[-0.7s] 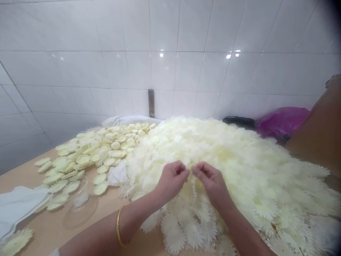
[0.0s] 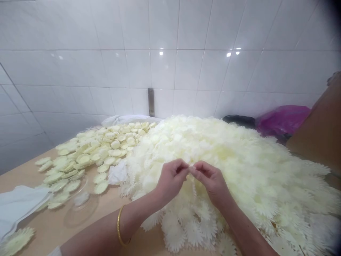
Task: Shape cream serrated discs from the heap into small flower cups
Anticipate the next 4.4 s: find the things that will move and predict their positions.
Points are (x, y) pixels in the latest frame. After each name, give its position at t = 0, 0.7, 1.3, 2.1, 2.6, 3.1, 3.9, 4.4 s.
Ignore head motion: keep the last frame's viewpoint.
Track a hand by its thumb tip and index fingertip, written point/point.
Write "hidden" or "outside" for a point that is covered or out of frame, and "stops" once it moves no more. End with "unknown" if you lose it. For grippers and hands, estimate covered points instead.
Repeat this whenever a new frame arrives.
thin cream serrated disc stack: (190, 169) (180, 164) (189, 167) (193, 168) (188, 168) hidden hidden hidden
left hand: (190, 170)/(192, 175) (181, 160)/(178, 160) (193, 169)/(188, 167) (193, 167)/(190, 174) (190, 167)/(186, 172) (183, 160)/(181, 158) (195, 205)/(194, 175) (193, 206)/(190, 174)
right hand: (192, 169)/(195, 175) (206, 160)/(205, 159) (195, 166)/(198, 173) (195, 166)/(200, 173) (192, 170)/(192, 174) (207, 160)/(206, 156) (236, 184)/(243, 165) (231, 179)/(240, 161)

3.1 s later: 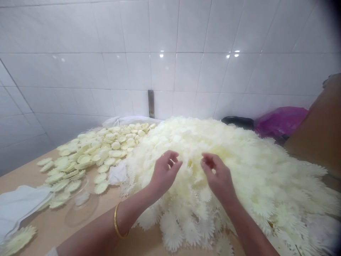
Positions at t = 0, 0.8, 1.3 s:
left hand: (181, 161)/(180, 159) (193, 206)/(192, 176) (191, 206)/(189, 175)
right hand: (204, 161)/(204, 157) (234, 185)/(240, 166) (230, 180)/(238, 162)

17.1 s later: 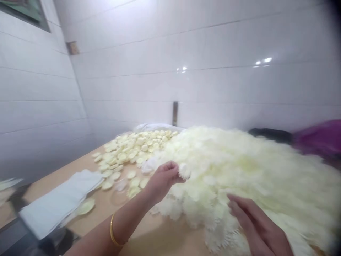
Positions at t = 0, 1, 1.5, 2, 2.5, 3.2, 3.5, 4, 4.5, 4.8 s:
cupped cream serrated disc stack: (184, 171) (209, 151) (205, 149) (213, 148) (216, 145) (204, 150) (207, 150) (200, 150) (207, 146) (237, 132)
left hand: (182, 169)/(180, 174) (207, 152)/(209, 154) (207, 151)/(205, 156) (210, 144)/(203, 142) (208, 140)/(216, 144) (208, 146)/(207, 153) (210, 147)/(213, 150) (202, 150)/(204, 153) (200, 150)/(202, 148) (242, 214)/(248, 213)
right hand: (231, 201)/(225, 190) (212, 152)/(214, 152) (211, 147)/(206, 152) (212, 141)/(213, 151) (231, 138)/(234, 149) (207, 147)/(206, 146) (208, 146)/(206, 149) (205, 153)/(199, 151) (214, 148)/(208, 148) (242, 134)/(237, 135)

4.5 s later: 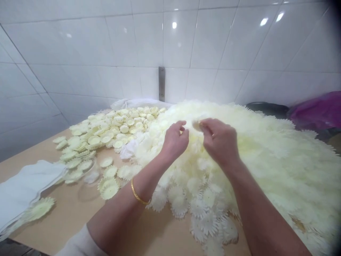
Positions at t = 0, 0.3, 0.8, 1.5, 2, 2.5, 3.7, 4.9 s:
cupped cream serrated disc stack: (198, 124) (246, 101) (252, 94) (225, 111) (198, 123) (207, 125) (199, 127) (195, 136)
left hand: (190, 130)/(192, 127) (240, 212)/(245, 206) (223, 217)/(231, 210) (206, 129)/(208, 143) (194, 120)/(194, 128) (203, 132)/(207, 117) (205, 129)/(191, 144) (202, 131)/(199, 140)
right hand: (207, 127)/(200, 126) (252, 105)/(245, 107) (256, 102)/(253, 103) (228, 116)/(224, 114) (210, 118)/(203, 122) (211, 116)/(212, 131) (210, 111)/(210, 141) (202, 131)/(203, 144)

